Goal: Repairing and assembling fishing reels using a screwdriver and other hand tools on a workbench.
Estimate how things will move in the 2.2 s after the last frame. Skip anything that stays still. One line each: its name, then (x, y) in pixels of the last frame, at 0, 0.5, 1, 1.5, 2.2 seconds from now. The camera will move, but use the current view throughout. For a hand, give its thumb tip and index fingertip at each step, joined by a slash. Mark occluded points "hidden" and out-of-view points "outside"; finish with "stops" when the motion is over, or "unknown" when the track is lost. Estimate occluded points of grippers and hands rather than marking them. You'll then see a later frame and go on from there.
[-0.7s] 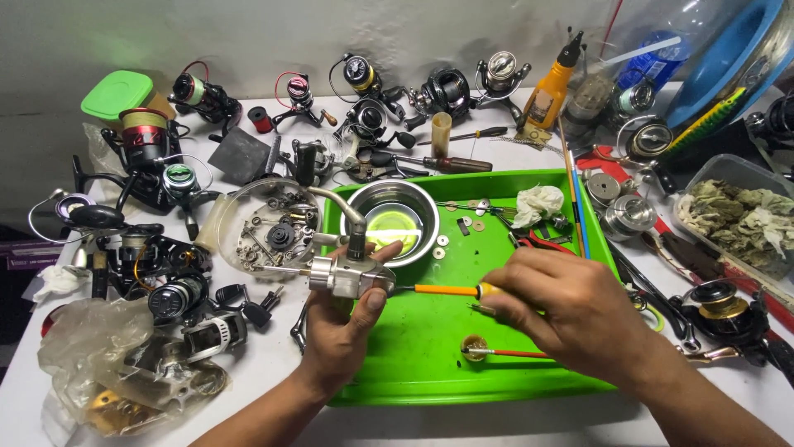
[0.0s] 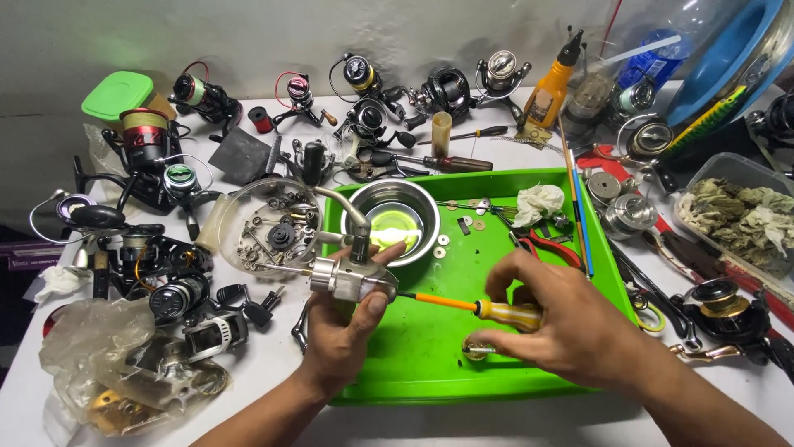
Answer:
left hand: (381, 295)/(375, 259) (379, 290)/(390, 254) stops
right hand: (473, 348)/(497, 298) (472, 343)/(494, 307) (476, 307)/(484, 287) (470, 317)/(481, 294) (462, 343)/(469, 301)

